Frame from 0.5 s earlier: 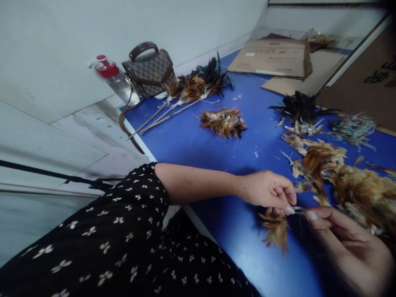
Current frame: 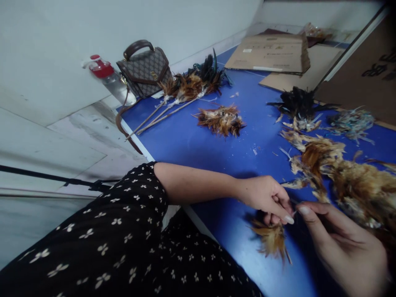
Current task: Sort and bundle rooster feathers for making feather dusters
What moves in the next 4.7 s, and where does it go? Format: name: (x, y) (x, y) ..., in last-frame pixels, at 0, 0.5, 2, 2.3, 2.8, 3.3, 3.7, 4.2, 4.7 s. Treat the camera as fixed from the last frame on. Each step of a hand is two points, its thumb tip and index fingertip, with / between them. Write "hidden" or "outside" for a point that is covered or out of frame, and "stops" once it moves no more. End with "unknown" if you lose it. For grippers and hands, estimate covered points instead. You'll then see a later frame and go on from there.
small golden-brown feather bundle: (273, 236) (281, 224) (271, 212) (274, 211) (288, 207) (286, 218) (284, 217) (276, 220) (269, 214)
left hand: (299, 245)/(290, 219) (303, 218)/(292, 201) (292, 217)/(287, 202) (290, 212)/(287, 204) (293, 208)/(289, 208) (286, 209)/(283, 207) (298, 215)/(286, 203) (302, 213)/(286, 199) (294, 203)/(285, 193)
right hand: (297, 211)/(301, 207) (293, 217)/(295, 222) (291, 205)/(293, 201) (295, 205)/(298, 206) (293, 203)/(298, 195) (298, 205)/(298, 205) (296, 207)/(298, 209) (286, 208)/(294, 218) (289, 208)/(294, 219)

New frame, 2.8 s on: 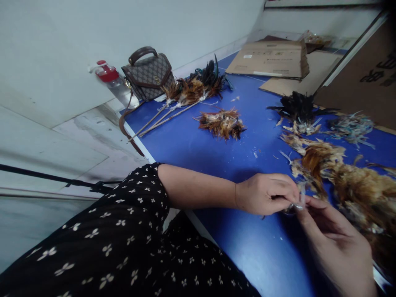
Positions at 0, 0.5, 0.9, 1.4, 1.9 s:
small golden-brown feather bundle: (288, 210) (287, 221) (285, 221) (277, 224) (270, 218)
left hand: (293, 212)/(289, 211) (287, 213)/(283, 210) (298, 219)/(286, 207) (303, 217)/(287, 202) (295, 207)/(285, 196)
right hand: (294, 207)/(299, 199) (298, 209)/(298, 209) (297, 211)/(299, 213) (286, 212)/(295, 222) (290, 212)/(294, 223)

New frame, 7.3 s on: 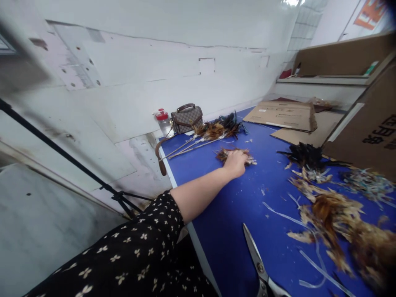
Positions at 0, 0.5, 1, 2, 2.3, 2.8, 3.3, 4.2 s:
small golden-brown feather bundle: (247, 159) hidden hidden hidden (255, 179) stops
left hand: (242, 162)/(247, 162) (263, 181)/(271, 167) (267, 186)/(273, 177) (267, 188)/(281, 191) (282, 204)/(292, 208) (335, 275)/outside (333, 290)/outside (323, 275)/outside

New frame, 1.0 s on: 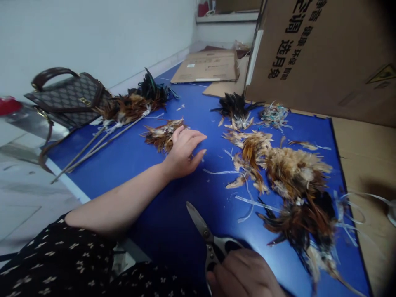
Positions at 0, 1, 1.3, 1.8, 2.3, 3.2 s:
dark brown feather bunch: (321, 227) (321, 227) (321, 227) (319, 221) (350, 201) hidden
left hand: (201, 151)/(205, 139) (203, 152)/(214, 149) (216, 163)/(224, 162) (249, 214)/(270, 225) (253, 219)/(267, 224) (246, 212)/(265, 224)
right hand: (216, 265)/(221, 292) (231, 250)/(224, 244) (229, 259)/(219, 252) (316, 237)/(341, 256) (346, 228)/(349, 230) unknown

